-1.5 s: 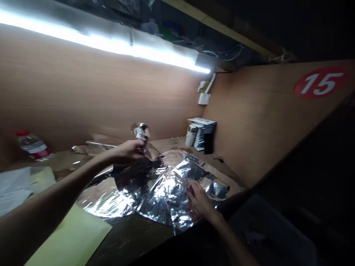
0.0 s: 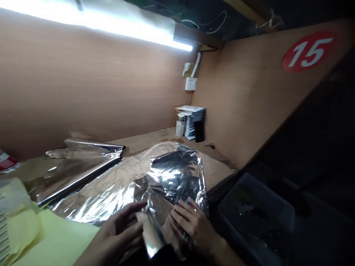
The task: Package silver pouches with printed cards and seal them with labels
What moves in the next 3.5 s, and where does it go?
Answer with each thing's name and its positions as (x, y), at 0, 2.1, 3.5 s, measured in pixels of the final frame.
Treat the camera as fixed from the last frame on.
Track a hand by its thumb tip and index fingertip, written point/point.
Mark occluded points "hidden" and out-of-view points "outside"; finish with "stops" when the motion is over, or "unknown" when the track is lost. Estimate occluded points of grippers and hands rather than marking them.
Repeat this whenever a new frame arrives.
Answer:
silver foil pouch: (169, 196) (174, 187) outside
right hand: (178, 232)/(170, 216) (191, 179)/(194, 184) (140, 223)/(132, 224)

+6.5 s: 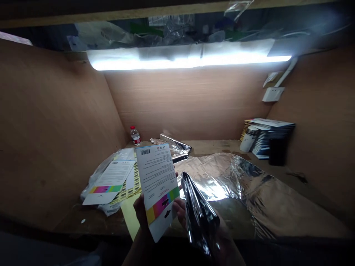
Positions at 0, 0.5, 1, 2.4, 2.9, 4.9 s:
silver foil pouch: (199, 214) (194, 215) (190, 216) hidden hidden hidden
printed card sleeve with colorful stripe: (158, 188) (158, 184) (157, 180) (201, 196) (201, 210) (192, 204)
left hand: (158, 199)/(175, 182) (152, 195)/(175, 183) (152, 196)/(167, 174) (194, 216)/(195, 195) (195, 250)/(202, 229) unknown

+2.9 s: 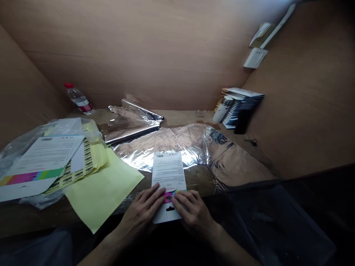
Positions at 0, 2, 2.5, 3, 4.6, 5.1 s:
printed card sleeve with colorful stripe: (168, 183) (158, 180) (158, 180) (165, 173) (243, 88) (243, 89)
silver foil pouch: (202, 150) (202, 150) (202, 150) (202, 150) (202, 150) (195, 146)
right hand: (180, 213)/(170, 203) (115, 196)/(111, 201) (111, 195)/(113, 197) (165, 184)/(169, 185) (268, 75)/(262, 81) (277, 197)/(267, 201)

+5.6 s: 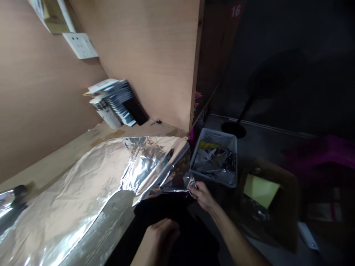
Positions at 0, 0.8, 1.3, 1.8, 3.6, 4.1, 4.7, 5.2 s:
silver foil pouch: (130, 166) (146, 164) (166, 171) (133, 173) hidden (131, 165) (124, 173) (93, 204)
right hand: (188, 188)/(191, 191) (196, 195)/(201, 207) (208, 182)/(207, 179) (155, 150)/(157, 151) unknown

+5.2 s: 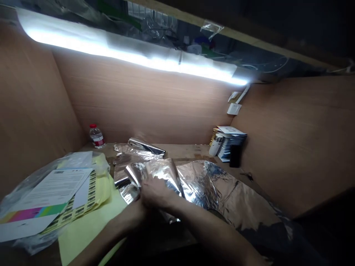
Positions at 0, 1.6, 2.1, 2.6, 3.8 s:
silver foil pouch: (172, 186) hidden (188, 198) (188, 194) (196, 205)
right hand: (142, 194)/(143, 188) (185, 176)/(177, 177) unknown

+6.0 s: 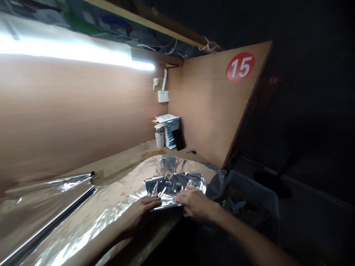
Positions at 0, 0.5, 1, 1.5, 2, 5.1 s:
silver foil pouch: (172, 192) (174, 187) (166, 198) outside outside outside
left hand: (155, 215)/(163, 203) (166, 177)/(165, 172) (163, 193)/(165, 189) outside outside unknown

